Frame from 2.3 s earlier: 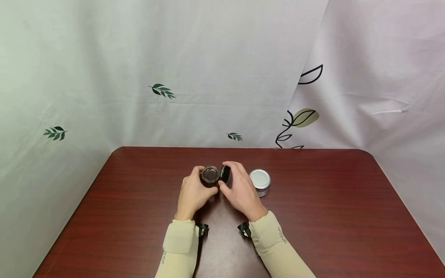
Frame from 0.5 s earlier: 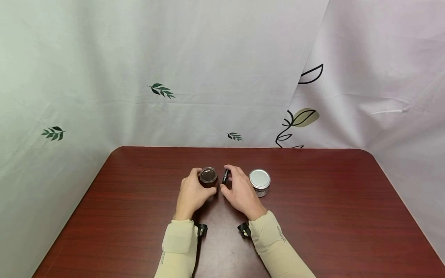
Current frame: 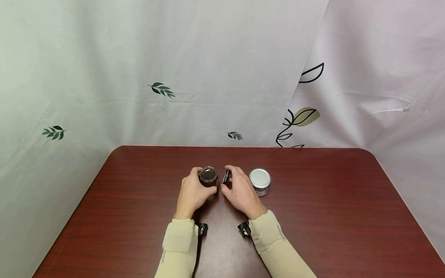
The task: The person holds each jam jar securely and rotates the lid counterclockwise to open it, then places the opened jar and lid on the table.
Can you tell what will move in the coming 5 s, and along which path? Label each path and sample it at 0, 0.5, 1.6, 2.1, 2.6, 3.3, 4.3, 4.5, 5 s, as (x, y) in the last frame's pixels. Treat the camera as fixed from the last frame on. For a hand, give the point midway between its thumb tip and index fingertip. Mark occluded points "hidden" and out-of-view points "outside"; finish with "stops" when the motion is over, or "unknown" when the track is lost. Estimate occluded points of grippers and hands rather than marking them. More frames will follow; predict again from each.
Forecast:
right hand: (221, 177) (222, 178) (221, 181) (222, 181) (223, 182) stops

